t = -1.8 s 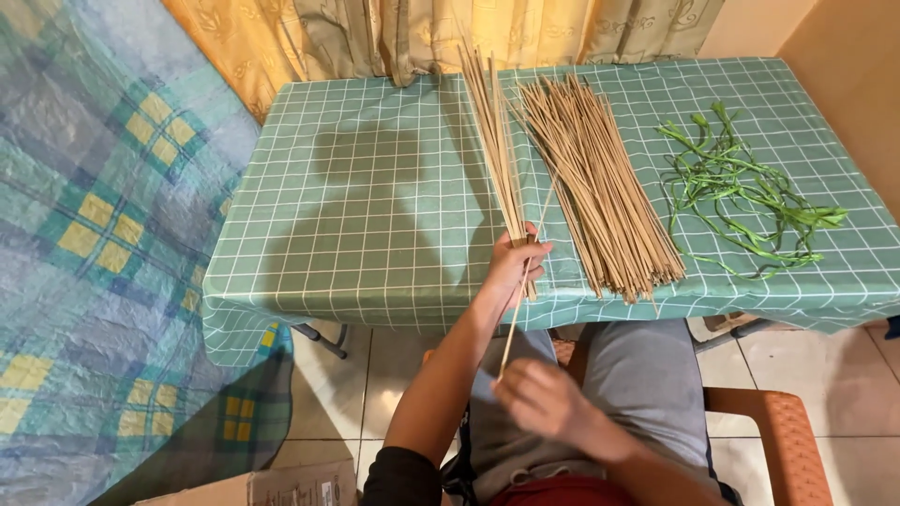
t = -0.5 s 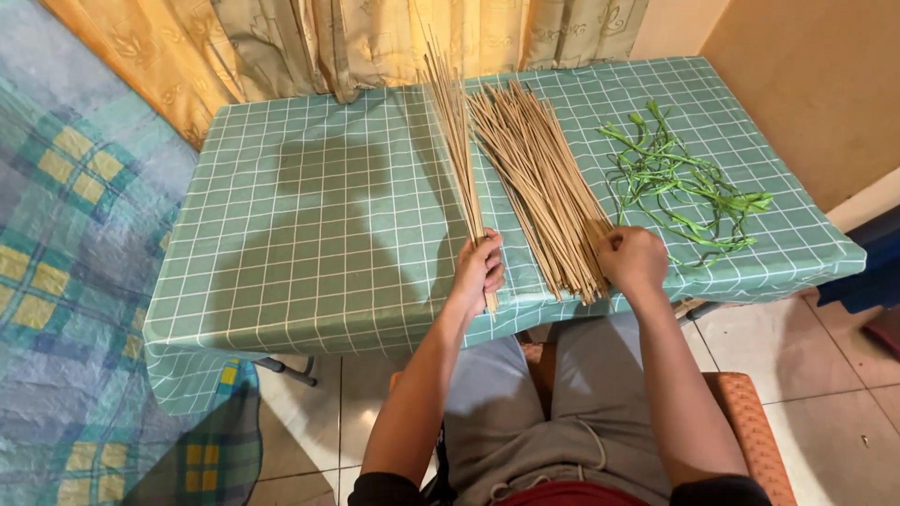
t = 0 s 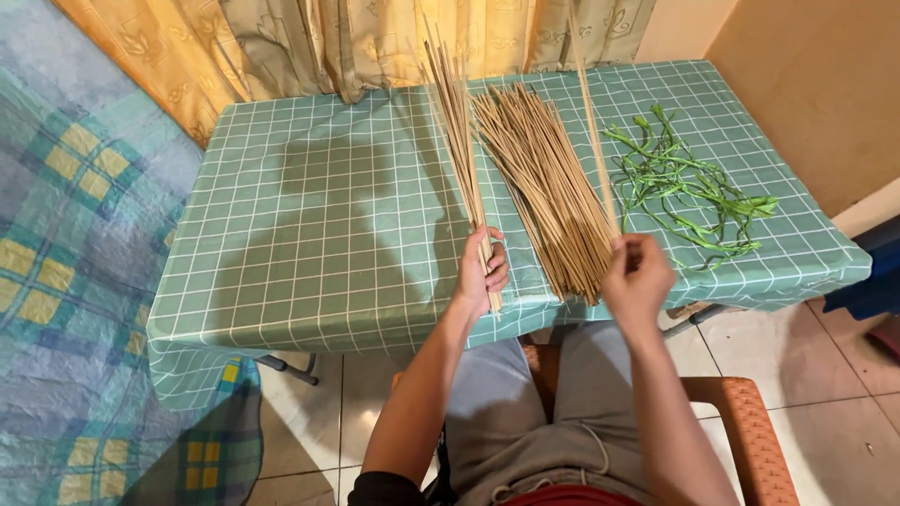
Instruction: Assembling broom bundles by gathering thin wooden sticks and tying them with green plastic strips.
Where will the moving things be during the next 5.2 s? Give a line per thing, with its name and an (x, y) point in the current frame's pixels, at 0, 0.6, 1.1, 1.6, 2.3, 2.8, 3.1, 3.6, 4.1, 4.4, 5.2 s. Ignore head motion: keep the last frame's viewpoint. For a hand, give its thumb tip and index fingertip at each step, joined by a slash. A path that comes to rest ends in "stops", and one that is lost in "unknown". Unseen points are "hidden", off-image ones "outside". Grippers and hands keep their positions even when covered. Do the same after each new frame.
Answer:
bundle of thin wooden sticks: (467, 171) (464, 185) (452, 187) (467, 181) (473, 182) (469, 177) (439, 184) (446, 197) (478, 182) (488, 179) (479, 172)
thin wooden stick: hidden hidden hidden hidden (587, 155) (485, 179) hidden hidden hidden hidden hidden
left hand: (483, 225)/(499, 236) (490, 225)/(500, 248) (478, 226)/(496, 245) (464, 232)/(499, 249) (466, 229)/(501, 247) (493, 223)/(505, 247) (470, 213)/(487, 249) (502, 227)/(499, 270) (511, 229)/(500, 269) (516, 233)/(503, 270) (501, 226)/(507, 265)
right hand: (618, 245)/(616, 245) (516, 297)/(519, 301) (555, 305)/(533, 309) (570, 247)/(582, 249) (602, 236)/(603, 237) (507, 297)/(509, 299) (522, 296)/(523, 297) (554, 291)/(535, 285) (577, 239)/(585, 238) (586, 244)/(591, 247) (512, 297)/(512, 303)

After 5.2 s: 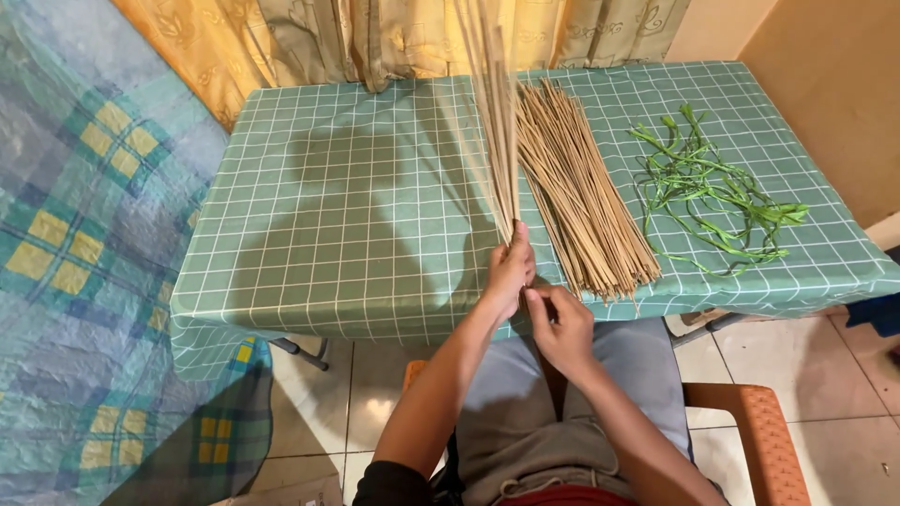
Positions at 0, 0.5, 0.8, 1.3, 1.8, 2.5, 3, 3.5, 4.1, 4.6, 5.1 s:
bundle of thin wooden sticks: (502, 166) (488, 185) (476, 177) (506, 174) (510, 172) (507, 170) (483, 169) (467, 170) (490, 167) stops
thin wooden stick: hidden hidden hidden hidden hidden hidden hidden hidden hidden (639, 155) (670, 149)
left hand: (521, 222)/(525, 261) (525, 229)/(542, 269) (504, 220)/(517, 258) (499, 222)/(527, 243) (502, 221)/(528, 242) (503, 223)/(531, 241) (505, 217)/(521, 237) (493, 215)/(522, 244) (473, 224)/(515, 248) (474, 224)/(514, 246) (490, 223)/(520, 243)
right hand: (529, 293)/(528, 299) (560, 282)/(545, 272) (526, 302)/(530, 296) (589, 262)/(585, 265) (612, 244)/(615, 245) (621, 225)/(620, 193) (526, 301)/(519, 287) (594, 302)/(568, 287) (615, 257)/(634, 260) (648, 235)/(650, 233) (633, 240)/(634, 242)

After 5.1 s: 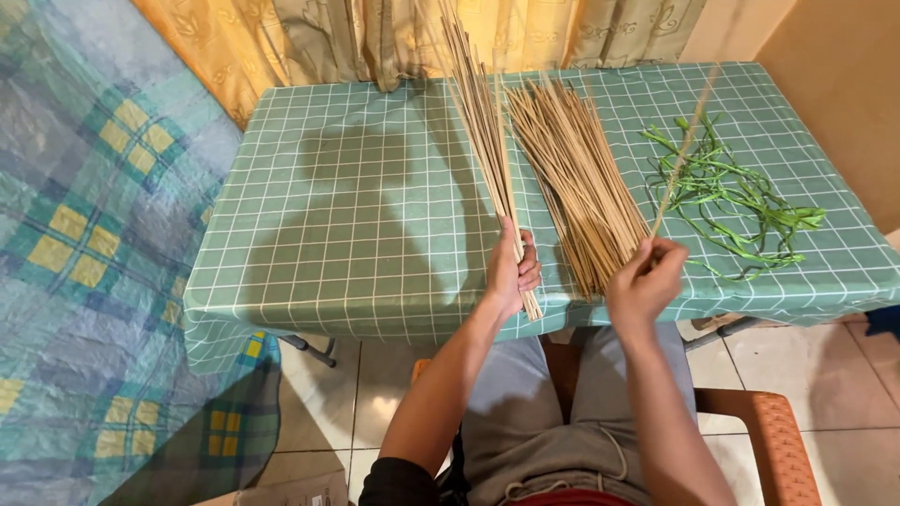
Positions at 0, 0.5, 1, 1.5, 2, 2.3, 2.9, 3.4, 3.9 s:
bundle of thin wooden sticks: (495, 166) (478, 172) (456, 172) (492, 185) (496, 172) (499, 168) (506, 175) (505, 172) (506, 163)
thin wooden stick: (683, 149) (504, 160) hidden hidden hidden hidden hidden hidden hidden
thin wooden stick: hidden hidden hidden hidden hidden hidden hidden (622, 150) (486, 174)
left hand: (499, 221)/(529, 241) (521, 218)/(531, 240) (506, 215)/(522, 246) (528, 225)/(552, 272) (539, 225)/(554, 264) (495, 223)/(539, 230) (504, 222)/(533, 238) (502, 223)/(532, 238) (509, 221)/(537, 236)
right hand: (643, 241)/(644, 243) (540, 287)/(542, 290) (545, 290)/(543, 294) (586, 282)/(573, 275) (542, 296)/(548, 269) (535, 304)/(545, 271) (602, 260)/(610, 256) (661, 246)/(661, 243) (540, 294)/(539, 296)

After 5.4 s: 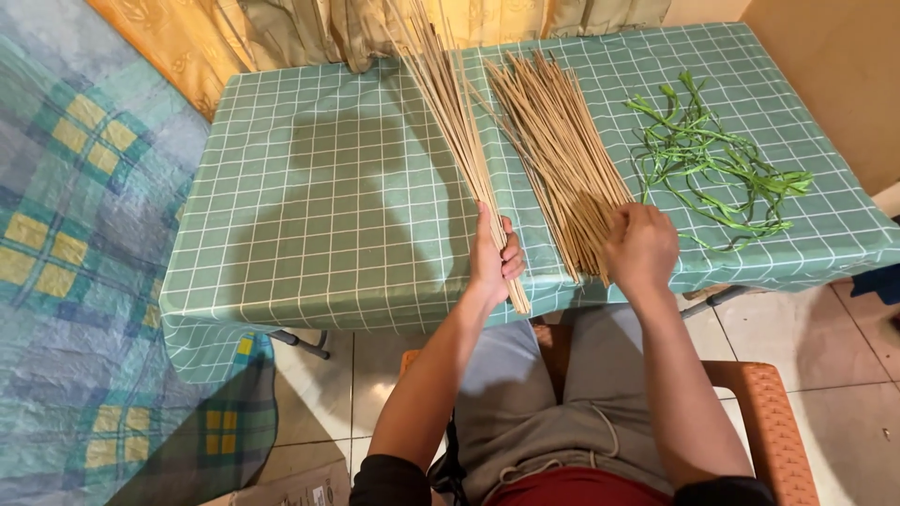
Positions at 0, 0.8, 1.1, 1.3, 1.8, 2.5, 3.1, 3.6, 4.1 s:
bundle of thin wooden sticks: (471, 163) (459, 154) (443, 161) (437, 170) (477, 157) (477, 153) (476, 154) (444, 161) (472, 160)
thin wooden stick: (540, 163) (427, 160) hidden hidden hidden hidden hidden hidden hidden
left hand: (475, 206)/(507, 231) (516, 211)/(508, 230) (508, 205)/(508, 230) (502, 207)/(512, 237) (524, 218)/(529, 249) (472, 204)/(507, 232) (504, 204)/(518, 239) (506, 205)/(514, 245) (511, 207)/(508, 243)
right hand: (619, 220)/(621, 218) (524, 285)/(518, 285) (533, 283)/(530, 288) (570, 279)/(550, 277) (553, 272)/(542, 264) (599, 215)/(604, 213) (524, 287)/(522, 276) (558, 289)/(551, 273) (602, 236)/(613, 233)

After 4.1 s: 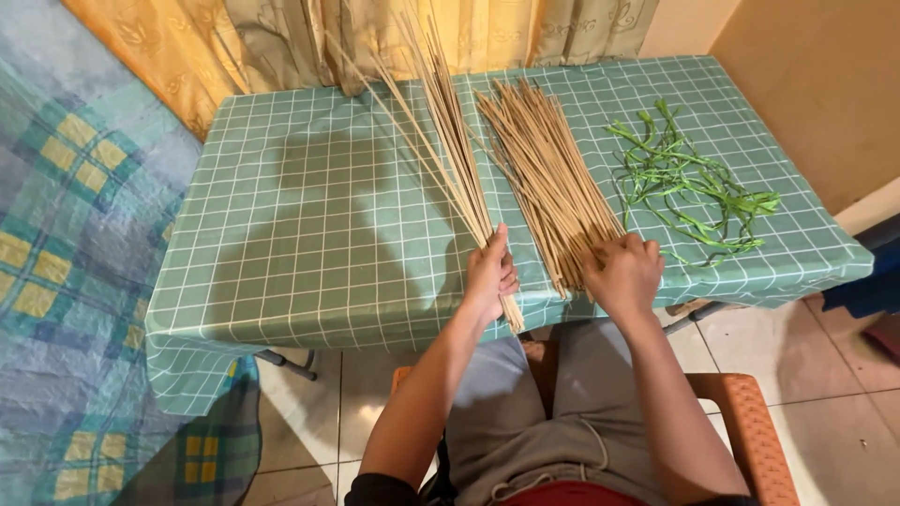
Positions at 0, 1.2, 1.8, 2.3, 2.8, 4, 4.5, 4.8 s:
bundle of thin wooden sticks: (463, 180) (462, 176) (470, 173) (477, 184) (474, 177) (469, 171) (425, 183) (441, 199)
left hand: (500, 224)/(499, 259) (509, 220)/(500, 251) (503, 225)/(502, 255) (498, 224)/(505, 255) (465, 223)/(500, 250) (499, 221)/(507, 248) (482, 217)/(495, 255) (533, 243)/(505, 266)
right hand: (588, 253)/(598, 250) (544, 289)/(547, 267) (508, 310)/(511, 293) (586, 238)/(592, 237) (609, 232)/(611, 232) (515, 309)/(510, 287) (531, 309)/(521, 294) (544, 305)/(539, 294)

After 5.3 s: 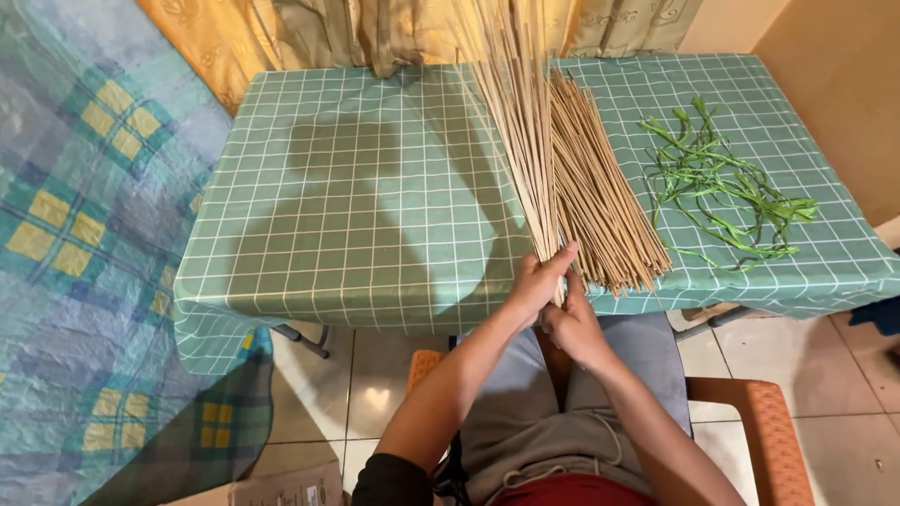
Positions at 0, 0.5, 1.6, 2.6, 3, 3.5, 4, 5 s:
bundle of thin wooden sticks: (532, 171) (435, 220) (522, 158) (514, 167) (506, 166) (497, 166) (487, 168) (500, 173)
left hand: (569, 246)/(557, 276) (554, 236)/(567, 255) (540, 228)/(553, 235) (503, 210)/(531, 233) (497, 209)/(527, 232) (527, 213)/(523, 232) (510, 209)/(513, 231) (514, 210)/(522, 231)
right hand: (550, 306)/(553, 264) (584, 293)/(594, 285) (529, 285)/(524, 287) (617, 233)/(618, 239) (655, 201)/(655, 195) (528, 276)/(523, 259) (558, 274)/(564, 275) (606, 252)/(610, 254)

